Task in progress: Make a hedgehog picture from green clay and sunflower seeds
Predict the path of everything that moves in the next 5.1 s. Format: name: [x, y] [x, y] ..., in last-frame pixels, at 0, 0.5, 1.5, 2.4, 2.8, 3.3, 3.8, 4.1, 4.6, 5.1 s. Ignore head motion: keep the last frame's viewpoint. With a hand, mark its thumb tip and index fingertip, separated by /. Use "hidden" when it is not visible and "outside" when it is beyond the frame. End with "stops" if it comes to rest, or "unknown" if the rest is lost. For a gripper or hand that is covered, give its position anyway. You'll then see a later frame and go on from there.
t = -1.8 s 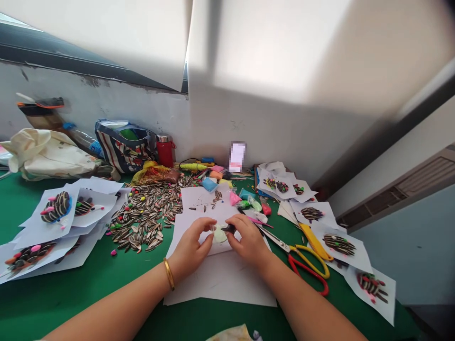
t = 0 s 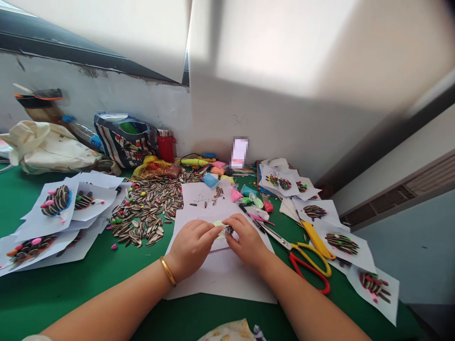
left hand: [213, 236]/[225, 230] [213, 236]/[222, 234] [213, 222]/[208, 221] [221, 236]/[218, 234] [219, 235]/[218, 234] [213, 233]/[226, 231] [217, 231]/[219, 238] [220, 234]/[221, 231] [221, 239]/[223, 236] [217, 235]/[222, 234]
right hand: [228, 234]/[221, 224] [229, 234]/[221, 224] [225, 234]/[223, 226] [220, 244]/[227, 236] [225, 236]/[228, 242] [222, 241]/[223, 240] [226, 234]/[223, 224] [224, 237]/[221, 229] [225, 237]/[221, 238] [226, 237]/[223, 236]

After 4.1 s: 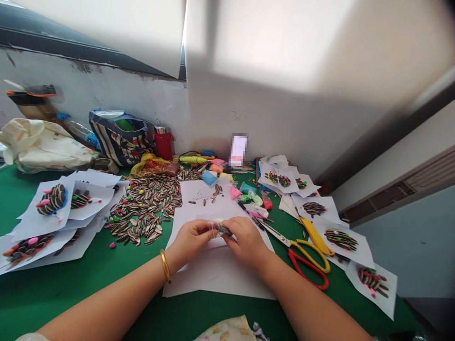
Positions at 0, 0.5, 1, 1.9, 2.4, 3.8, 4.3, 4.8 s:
black clay in clear wrapper: [224, 230] [221, 232] [224, 231] [233, 228] [229, 232] [231, 207] stops
left hand: [218, 232]/[220, 229] [220, 236]/[221, 234] [215, 233]/[221, 232] [211, 223]/[216, 220] [217, 232]/[218, 225] [216, 226]/[216, 223] [216, 228]/[211, 226] [215, 226]/[217, 222]
right hand: [223, 235]/[219, 227] [224, 235]/[220, 236] [225, 235]/[222, 233] [230, 229]/[229, 230] [227, 233]/[224, 232] [226, 234]/[217, 223] [225, 234]/[218, 221] [224, 236]/[217, 225]

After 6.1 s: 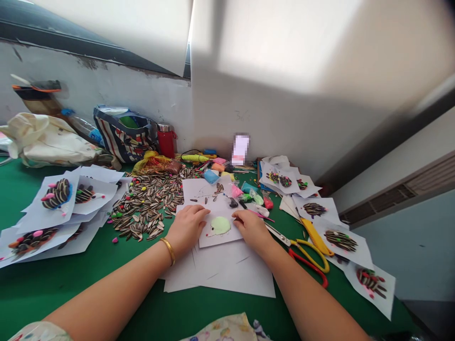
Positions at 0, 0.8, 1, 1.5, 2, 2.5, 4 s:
left hand: [203, 221]/[210, 213] [205, 225]/[203, 233] [207, 222]/[214, 219] stops
right hand: [236, 221]/[232, 217] [235, 220]/[230, 218] [232, 219]/[228, 219] [238, 225]/[228, 221] [240, 229]/[229, 217] [237, 231]/[227, 218] [238, 228]/[230, 215]

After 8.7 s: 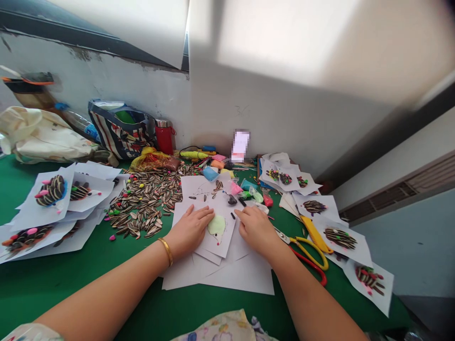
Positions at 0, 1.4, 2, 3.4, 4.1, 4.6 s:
pink clay sculpting tool: hidden [256, 212] [250, 207] [238, 224] [248, 220] hidden
right hand: [242, 221]/[234, 211] [261, 211]/[262, 214] [255, 211]/[250, 204] [237, 222]/[233, 222] [248, 218]/[243, 217] [235, 219]/[235, 217]

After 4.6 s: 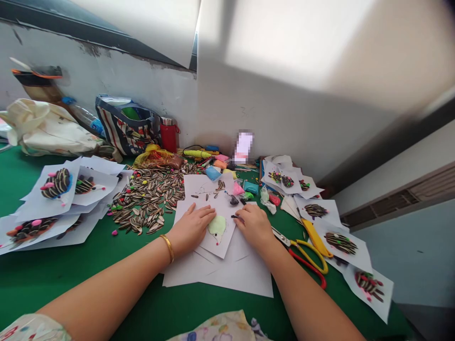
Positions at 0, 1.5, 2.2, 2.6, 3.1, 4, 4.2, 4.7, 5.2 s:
small black clay strip: [235, 217] [231, 221] [227, 223] [228, 224] [227, 224] [227, 224] [227, 224] [228, 224] [222, 228]
small black clay piece: [232, 217] [213, 219] [212, 222] [212, 222] [212, 221] [211, 221] [212, 221] [213, 220] hidden
left hand: [204, 224]/[218, 215] [212, 218]/[213, 218] [212, 221]/[213, 222] [211, 221]/[212, 222] [211, 221]/[212, 222] [211, 221]/[212, 222] [211, 222]/[212, 222] [211, 221]/[214, 221] [219, 230]/[223, 226]
right hand: [236, 219]/[236, 217] [234, 221]/[232, 222] [229, 224]/[228, 225] [238, 226]/[228, 223] [240, 230]/[228, 224] [239, 230]/[224, 223] [240, 230]/[225, 223] [237, 225]/[226, 219] [223, 228]/[222, 230]

